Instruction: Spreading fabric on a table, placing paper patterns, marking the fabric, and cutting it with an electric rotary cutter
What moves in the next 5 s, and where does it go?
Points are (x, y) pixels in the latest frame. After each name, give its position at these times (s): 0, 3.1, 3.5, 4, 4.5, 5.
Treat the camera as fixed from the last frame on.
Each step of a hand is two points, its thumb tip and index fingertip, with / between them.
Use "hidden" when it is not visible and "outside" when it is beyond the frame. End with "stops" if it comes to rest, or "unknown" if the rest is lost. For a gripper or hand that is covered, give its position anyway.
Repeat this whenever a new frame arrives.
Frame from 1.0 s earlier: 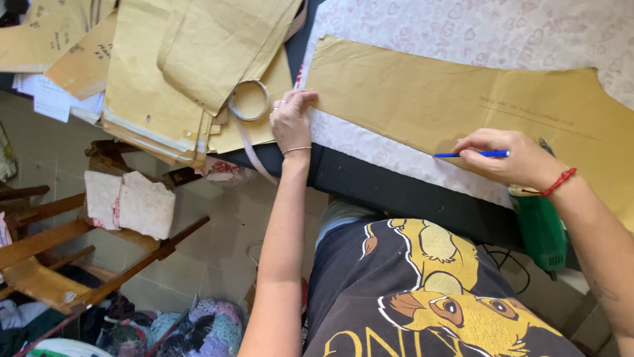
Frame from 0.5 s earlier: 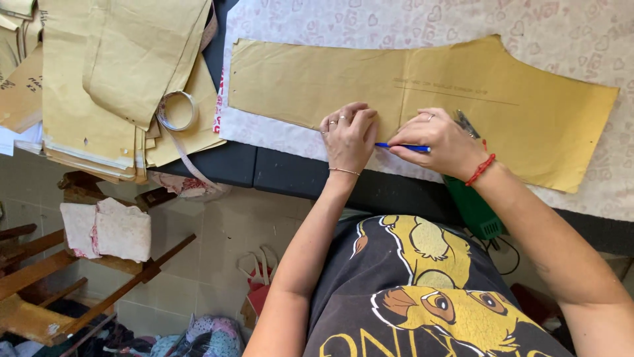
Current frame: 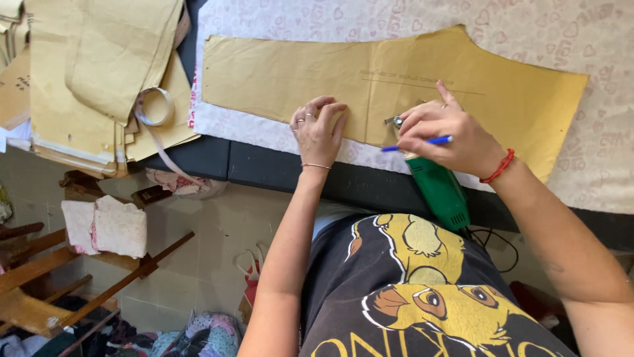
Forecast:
blue pen: (417, 144) (489, 105) (513, 157) (557, 114) outside outside
pink and white measuring tape: hidden outside outside outside (484, 32) (530, 45)
left hand: (345, 117)/(343, 110) (188, 13)/(190, 6) outside (459, 42)/(456, 29) (557, 130)/(551, 122) (541, 131)/(545, 125)
right hand: (410, 140)/(413, 144) (490, 128)/(489, 115) (506, 159)/(505, 150) (542, 96)/(537, 77) (609, 136)/(624, 142) (619, 135)/outside

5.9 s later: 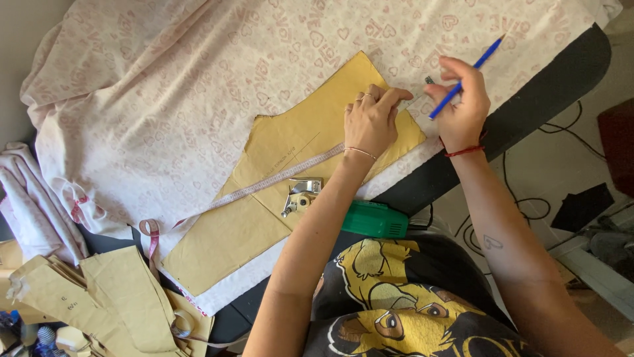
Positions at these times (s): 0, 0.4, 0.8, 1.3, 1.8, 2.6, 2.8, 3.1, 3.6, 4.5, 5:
blue pen: (467, 77) (457, 109) (463, 111) (402, 197) (346, 235) (440, 127) (447, 123) (462, 111) (469, 109) (423, 51) (491, 167)
brown paper trouser pattern: (287, 174) (287, 174) (287, 174) (287, 174) (287, 174) (287, 174) (290, 171) (300, 164) (303, 163) stops
green electric rotary cutter: (357, 216) (357, 216) (357, 216) (357, 216) (339, 231) (341, 246) stops
pink and white measuring tape: (263, 185) (265, 184) (265, 185) (223, 211) (191, 234) (184, 206) stops
left hand: (393, 108)/(405, 97) (404, 110)/(421, 88) (406, 110)/(422, 89) (277, 121)/(269, 103) (242, 198)/(221, 172) (248, 162)/(234, 166) (250, 158)/(233, 159) (260, 147)/(250, 149) (382, 112)/(370, 85) (439, 120)/(398, 44) (442, 126)/(397, 50)
right hand: (437, 79)/(447, 63) (442, 90)/(443, 86) (449, 92)/(449, 91) (372, 200)/(369, 184) (340, 248)/(323, 225) (412, 127)/(429, 123) (421, 121)/(437, 122) (435, 107)/(451, 113) (440, 102)/(457, 99) (410, 47)/(408, 41) (479, 153)/(474, 147)

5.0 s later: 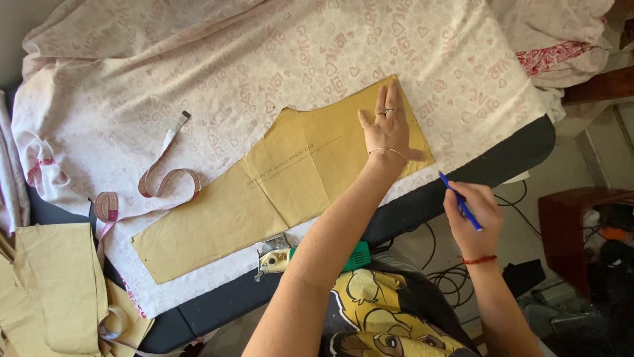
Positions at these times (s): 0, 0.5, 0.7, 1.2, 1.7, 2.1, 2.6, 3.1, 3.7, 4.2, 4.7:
blue pen: (461, 201) (408, 188) (361, 195) (296, 209) (258, 215) (290, 237) (453, 345) outside outside (349, 352) (108, 295)
brown paper trouser pattern: (292, 178) (292, 178) (292, 178) (292, 178) (288, 178) (301, 159) (404, 210) outside outside hidden hidden
green electric rotary cutter: (312, 259) (312, 259) (312, 259) (312, 259) (312, 259) (312, 259) (312, 259) (312, 259) (312, 259) (312, 259) (297, 252)
pink and white measuring tape: (168, 183) (168, 183) (148, 199) outside (48, 245) stops
left hand: (422, 164)/(398, 91) (258, 182)/(244, 166) (197, 214)/(188, 197) outside (191, 194)/(189, 189) (242, 177)/(234, 170) outside outside outside (350, 352)/(366, 348) (124, 302)/(105, 289)
right hand: (452, 188)/(450, 181) (401, 180)/(403, 160) (349, 187)/(350, 178) (284, 195)/(287, 189) (254, 216)/(254, 198) (281, 235)/(289, 210) (435, 296)/(442, 293) outside outside (340, 347)/(354, 333) (300, 271)/(289, 245)

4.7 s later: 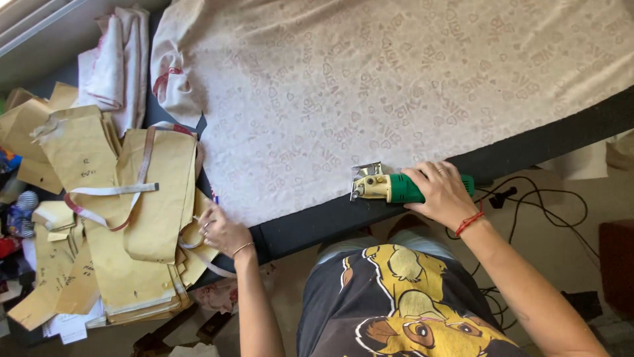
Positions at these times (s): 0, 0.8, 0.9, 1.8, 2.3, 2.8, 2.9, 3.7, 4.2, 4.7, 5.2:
blue pen: (214, 203) (198, 208) stops
green electric rotary cutter: (406, 187) outside (630, 179) (593, 112) (565, 52) (585, 20) (585, 3) (527, 3) (474, 19) (428, 36) (418, 17)
left hand: (223, 217)/(212, 198) (447, 124)/(460, 116) (512, 117)/(521, 111) (534, 121)/(544, 118) (533, 115)/(542, 117) (589, 156)/(583, 158) (573, 173)/(568, 168) (552, 120)/(539, 125) (505, 135)/(496, 137) (483, 156)/(464, 152) (421, 135)/(419, 131)
right hand: (407, 205)/(405, 173) (619, 192)/(628, 176) (619, 183)/(630, 167) (577, 113)/(591, 101) (549, 60)/(558, 55) (581, 33)/(580, 18) (590, 23)/outside (548, 14)/outside (491, 32)/(470, 23) (438, 51)/(426, 41) (431, 31)/(408, 20)

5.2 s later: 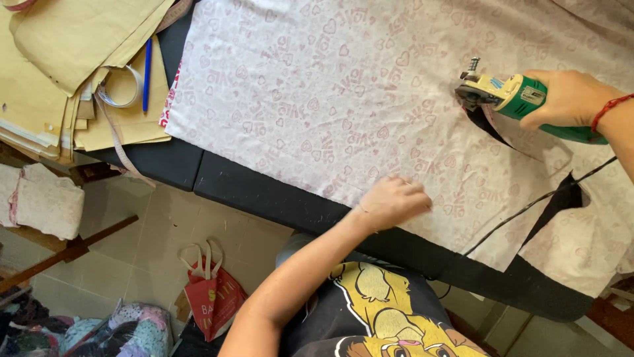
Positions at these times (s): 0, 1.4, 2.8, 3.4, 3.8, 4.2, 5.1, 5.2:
green electric rotary cutter: (525, 99) (451, 84) (313, 52) (268, 38) (228, 25) (216, 33) (583, 315) (588, 317)
left hand: (424, 210)/(426, 205) (281, 154)/(269, 142) (165, 123)/(147, 100) (156, 122)/(139, 103) (153, 121)/(138, 103) (153, 121)/(137, 103) (399, 228)/(409, 225) (441, 252)/(453, 247)
right hand: (522, 128)/(515, 92) (457, 112)/(442, 75) (315, 79)/(316, 58) (268, 65)/(275, 43) (230, 50)/(235, 30) (221, 64)/(223, 32) (581, 344)/(578, 300) (585, 344)/(579, 304)

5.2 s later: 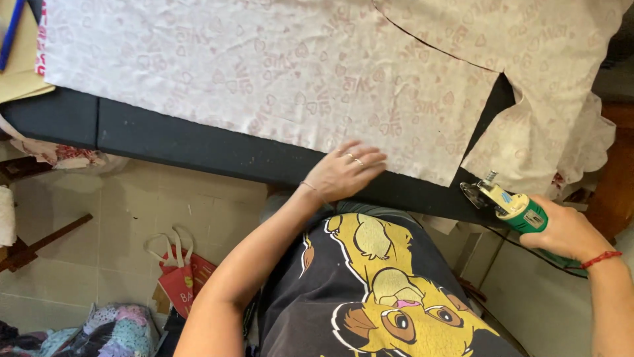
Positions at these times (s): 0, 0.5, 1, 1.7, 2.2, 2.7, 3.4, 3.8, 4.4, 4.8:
green electric rotary cutter: (528, 216) (512, 186) (487, 173) (446, 156) (418, 147) (440, 168) (532, 229) (493, 205) (434, 158) (424, 153)
white fabric with pink heart print: (327, 69) (327, 69) (327, 69) (327, 69) (359, 58) (363, 59) (334, 66) (354, 69) (369, 60) (372, 60)
left hand: (375, 172)/(386, 164) (425, 210)/(443, 192) (426, 210)/(443, 191) (413, 203)/(409, 201) (319, 161)/(322, 157) (312, 161)/(319, 159) (463, 149)/(455, 142) (408, 185)/(399, 171) (389, 183)/(379, 184) (344, 157)/(341, 164)
right hand: (526, 241)/(520, 207) (512, 213)/(504, 179) (490, 200)/(479, 163) (446, 184)/(442, 146) (419, 173)/(413, 139) (443, 193)/(437, 162) (514, 242)/(524, 214) (487, 226)/(488, 194) (435, 182)/(430, 153) (426, 176)/(420, 146)

